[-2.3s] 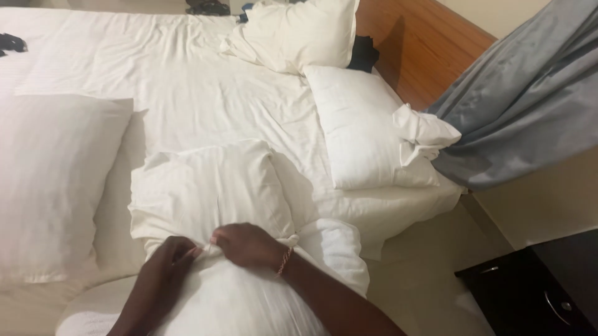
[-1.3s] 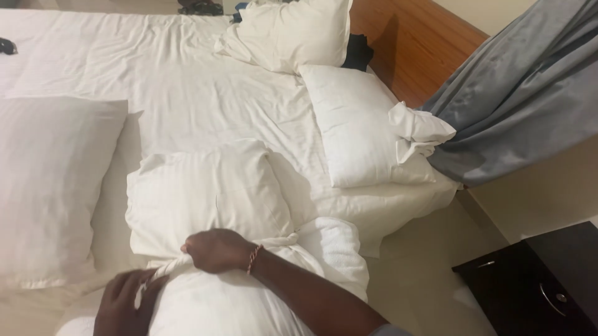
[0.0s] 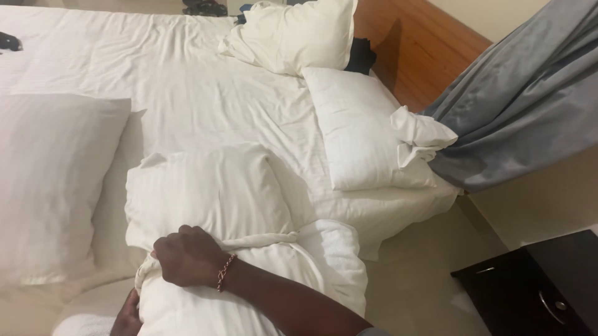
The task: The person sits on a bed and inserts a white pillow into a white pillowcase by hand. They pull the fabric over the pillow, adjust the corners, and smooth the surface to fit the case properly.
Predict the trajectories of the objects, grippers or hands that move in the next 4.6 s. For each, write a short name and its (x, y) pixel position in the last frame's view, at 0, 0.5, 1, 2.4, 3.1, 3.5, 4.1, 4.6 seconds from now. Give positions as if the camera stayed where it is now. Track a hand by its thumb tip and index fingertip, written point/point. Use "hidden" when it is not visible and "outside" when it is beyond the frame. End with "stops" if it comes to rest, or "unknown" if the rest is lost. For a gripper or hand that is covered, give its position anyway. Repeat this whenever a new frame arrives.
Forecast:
white pillow: (220, 308) (213, 313) (207, 316) (213, 319) (215, 320) (219, 305) (220, 305) (211, 316)
white striped pillowcase: (207, 199) (209, 202) (205, 203) (202, 207) (205, 203) (201, 202) (198, 204) (196, 204)
right hand: (157, 261)/(168, 262) (160, 276)/(160, 274) (156, 267)/(163, 266) (162, 286)/(169, 284) (175, 278)/(182, 276) (172, 265)/(182, 269) (170, 269)/(177, 270) (181, 282)/(184, 270)

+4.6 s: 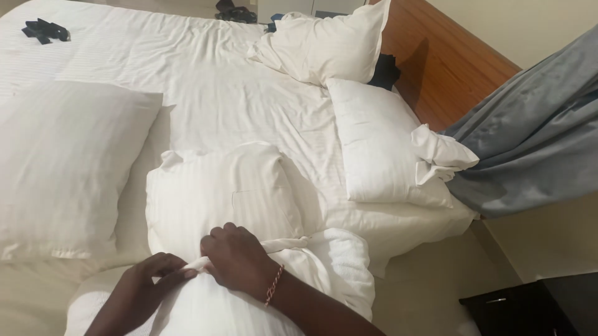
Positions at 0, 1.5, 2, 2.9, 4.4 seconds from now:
white pillow: (229, 308) (236, 300) (240, 302) (257, 296) (267, 300)
left hand: (192, 273)/(184, 274) (199, 254)/(199, 257) (213, 250)/(217, 251) (253, 245)/(247, 246) (270, 260)/(262, 255)
right hand: (205, 271)/(209, 260) (235, 246)/(238, 248) (237, 245)/(244, 248) (266, 240)/(272, 242) (285, 256)/(285, 250)

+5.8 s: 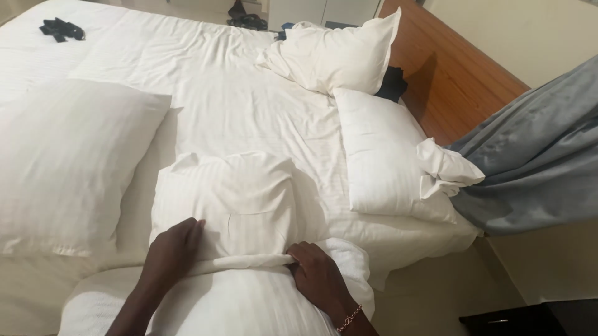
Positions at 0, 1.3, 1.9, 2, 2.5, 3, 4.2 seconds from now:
white pillow: (243, 301) (228, 300) (227, 300) (227, 301) (227, 301) (244, 296) (257, 297)
left hand: (195, 223)/(191, 237) (155, 211)/(144, 203) (166, 196)/(165, 198) (165, 193)/(164, 196) (168, 223)/(160, 228) (261, 193)/(255, 187) (292, 224)/(286, 226)

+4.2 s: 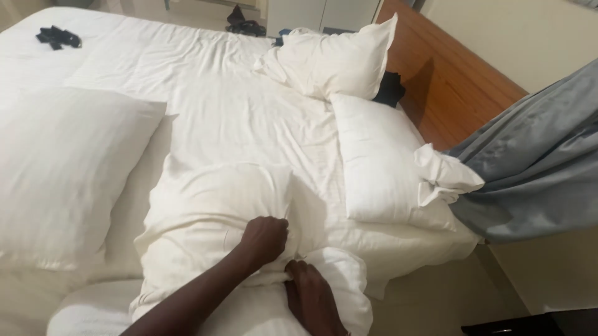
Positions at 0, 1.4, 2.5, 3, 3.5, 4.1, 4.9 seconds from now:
white pillow: (248, 310) (238, 306) (239, 299) (233, 295) (222, 300) stops
left hand: (284, 233)/(278, 235) (249, 213)/(246, 209) (224, 190)/(226, 189) (224, 208)/(230, 205) (227, 226)/(235, 225) (162, 191)/(159, 201) (147, 212)/(141, 231)
right hand: (290, 285)/(288, 271) (284, 188)/(290, 205) (247, 183)/(246, 178) (235, 185)/(232, 177) (220, 197)/(239, 199) (224, 193)/(231, 198) (226, 197)/(234, 198)

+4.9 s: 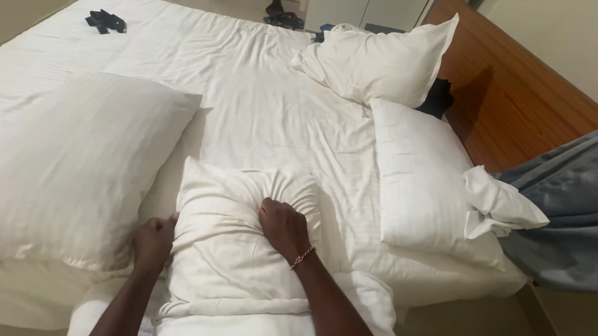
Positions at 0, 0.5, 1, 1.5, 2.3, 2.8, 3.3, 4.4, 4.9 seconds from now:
white pillow: (243, 325) (238, 324) (235, 325) (231, 324) (248, 324) (252, 322) (282, 309) (270, 320) (271, 323)
left hand: (177, 216)/(170, 234) (173, 234)/(171, 246) (180, 242)/(188, 244) (164, 216)/(169, 219) (174, 273)/(177, 277) (253, 207)/(252, 202) (306, 239)/(291, 231) (287, 239)/(289, 230) (291, 242)/(291, 239)
right hand: (259, 211)/(267, 213) (246, 203)/(256, 203) (213, 204)/(210, 204) (223, 209)/(219, 207) (313, 201)/(314, 206) (315, 191)/(312, 205) (311, 189)/(309, 200) (319, 210)/(319, 211) (312, 216)/(311, 208)

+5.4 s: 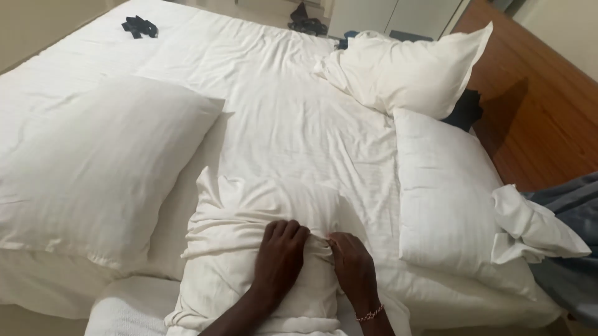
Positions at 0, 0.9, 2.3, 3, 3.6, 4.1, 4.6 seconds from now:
white pillow: (280, 333) (275, 332) outside outside outside outside outside
white striped pillowcase: (260, 254) (259, 251) (259, 250) (257, 261) (254, 267) (258, 258) (258, 251)
left hand: (299, 241)/(302, 234) (297, 252)/(303, 244) (280, 277)/(279, 273) outside (192, 333)/(183, 311) (180, 311)/(170, 293) (195, 318)/(191, 293)
right hand: (333, 239)/(332, 235) (339, 195)/(340, 203) (325, 297)/(327, 294) outside/(277, 326) outside outside outside

